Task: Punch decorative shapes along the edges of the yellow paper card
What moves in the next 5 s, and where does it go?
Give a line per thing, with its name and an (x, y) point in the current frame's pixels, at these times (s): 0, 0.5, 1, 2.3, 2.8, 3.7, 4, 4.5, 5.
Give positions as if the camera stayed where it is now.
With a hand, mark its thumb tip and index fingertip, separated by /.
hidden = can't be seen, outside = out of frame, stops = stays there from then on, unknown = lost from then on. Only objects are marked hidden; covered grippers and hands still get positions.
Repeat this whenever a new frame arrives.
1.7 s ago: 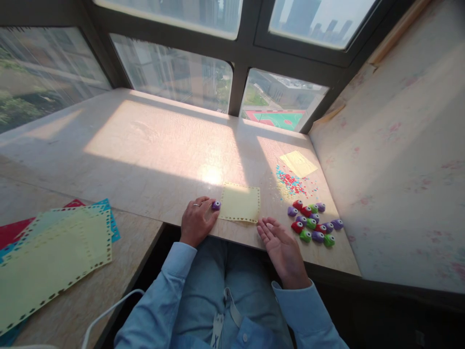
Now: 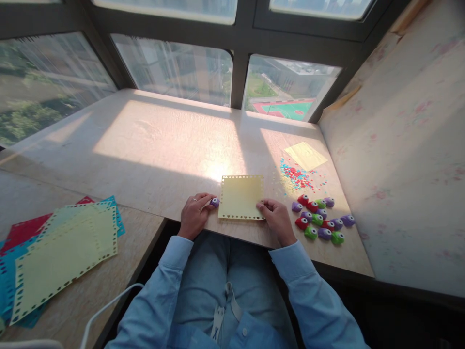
left hand: (209, 204)/(216, 197) (209, 205)/(215, 197) (209, 206)/(215, 197) (215, 200)/(215, 196) (218, 208)/(217, 203) (216, 207)/(216, 202) stops
right hand: (257, 204)/(254, 206) (257, 204)/(255, 207) (257, 204)/(255, 206) (244, 210)/(243, 200) (235, 211)/(233, 202) stops

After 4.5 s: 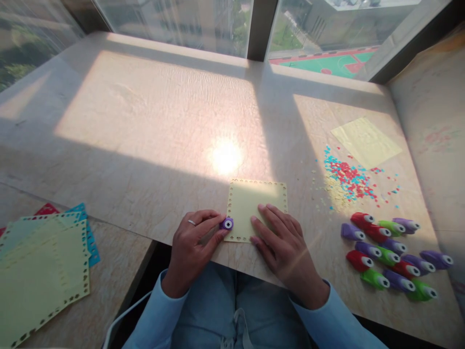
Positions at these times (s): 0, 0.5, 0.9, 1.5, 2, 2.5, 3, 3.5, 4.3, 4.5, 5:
purple craft punch: (227, 224) (227, 224) (226, 222) (227, 223) (227, 224) (228, 231) (228, 227) (228, 226) (228, 225) (227, 222) (207, 212)
left hand: (224, 228)/(226, 217) (225, 228)/(226, 216) (224, 229)/(222, 213) (224, 228)/(225, 217) (219, 220)/(216, 208) (233, 218)/(203, 234) (239, 219)/(208, 227) (236, 218)/(215, 224) (235, 215)/(219, 223) (236, 215)/(220, 221) (212, 202)/(207, 209)
right hand: (257, 237)/(250, 221) (256, 237)/(251, 220) (261, 236)/(257, 216) (257, 235)/(254, 219) (263, 233)/(260, 219) (274, 233)/(266, 222) (279, 234)/(269, 227) (278, 234)/(268, 229) (271, 234)/(263, 228) stops

